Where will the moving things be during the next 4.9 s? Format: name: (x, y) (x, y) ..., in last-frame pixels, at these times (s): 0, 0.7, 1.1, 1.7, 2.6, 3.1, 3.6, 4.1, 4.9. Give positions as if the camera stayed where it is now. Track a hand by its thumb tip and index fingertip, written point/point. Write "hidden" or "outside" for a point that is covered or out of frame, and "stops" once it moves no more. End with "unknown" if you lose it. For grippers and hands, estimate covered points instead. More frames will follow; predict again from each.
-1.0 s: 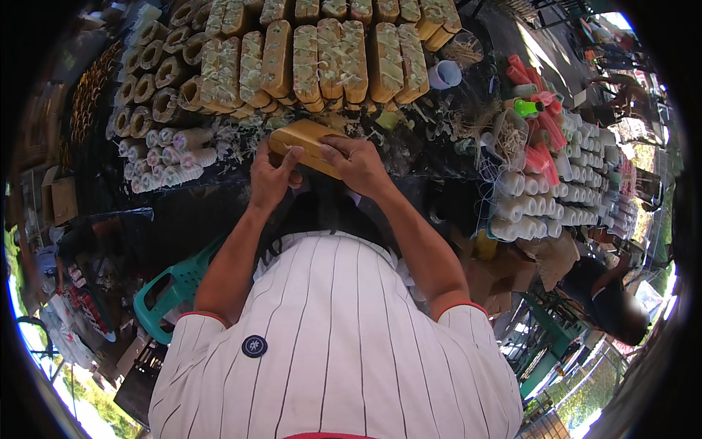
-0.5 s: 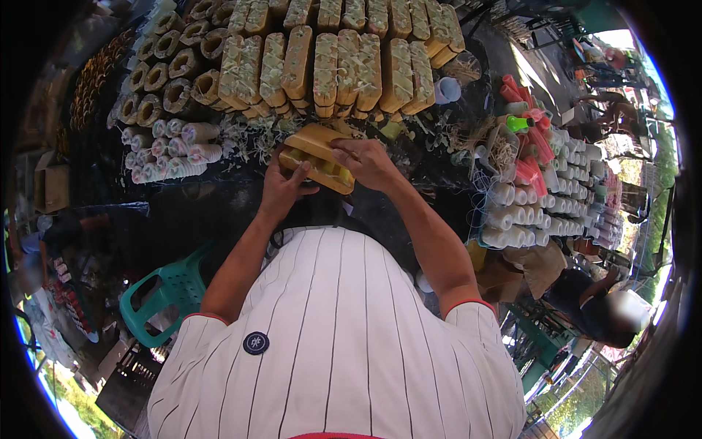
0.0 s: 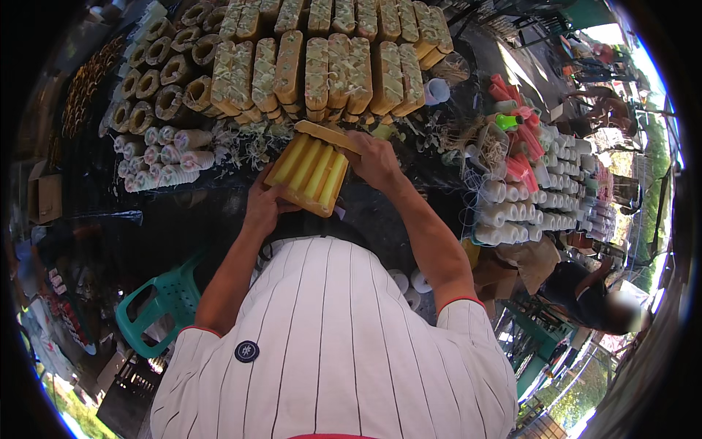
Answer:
tan grooved candle mold half: (306, 179) (290, 174) (297, 164) (293, 159) stops
tan grooved candle mold half: (328, 137) (394, 161) stops
bunch of yellow candles: (308, 171) (296, 169) (299, 161) (281, 157) (273, 165) (267, 164) (287, 204) (239, 237) (120, 173)
left hand: (284, 181)/(275, 167) (252, 160)/(253, 152) (258, 142)/(255, 147) (242, 141)/(244, 141) (253, 168)/(257, 172) (304, 196)/(288, 164) (302, 222)/(298, 206) (259, 251)/(249, 235) (125, 182)/(120, 177)
right hand: (343, 154)/(350, 139) (422, 158)/(425, 157) (418, 156)/(433, 147) (282, 165)/(280, 137) (291, 184)/(293, 159) (273, 174)/(276, 157) (303, 145)/(299, 153) (358, 147)/(354, 151) (373, 198)/(387, 200)

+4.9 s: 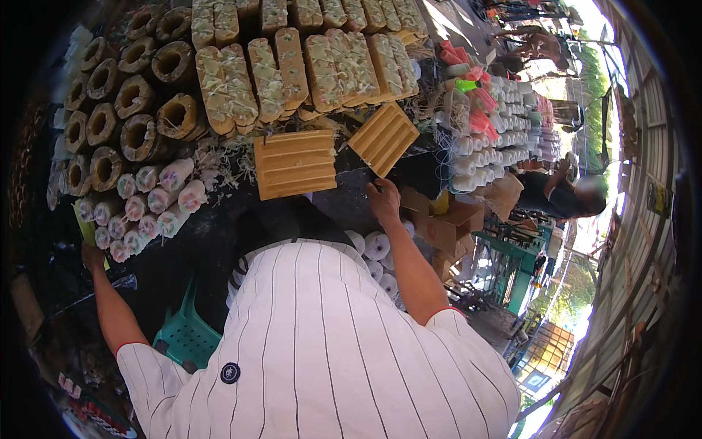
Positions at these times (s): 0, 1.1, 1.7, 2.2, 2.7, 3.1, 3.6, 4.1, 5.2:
tan grooved candle mold half: (295, 164) (294, 167) (342, 165) (323, 163) (305, 168) (281, 193) (287, 177) (278, 172) (298, 171)
tan grooved candle mold half: (384, 138) (379, 142) (394, 148) (397, 159) (371, 164) (371, 181) (364, 177) (346, 164) (351, 161)
bunch of yellow candles: (89, 233) (102, 243) stops
left hand: (91, 239)/(84, 235) (262, 190)/(254, 190) (302, 190)/(301, 173) (293, 186)/(293, 171) (278, 191)/(277, 169) (244, 184)/(249, 174) (254, 158)/(256, 155) (251, 152)/(240, 158) (257, 207)/(251, 185)
right hand: (370, 183)/(379, 181) (379, 161)/(376, 162) (391, 163)/(388, 155) (382, 177)/(384, 171) (362, 183)/(360, 178) (386, 168)/(375, 167) (373, 158)/(365, 162) (356, 143)/(354, 151) (361, 267)/(367, 256)

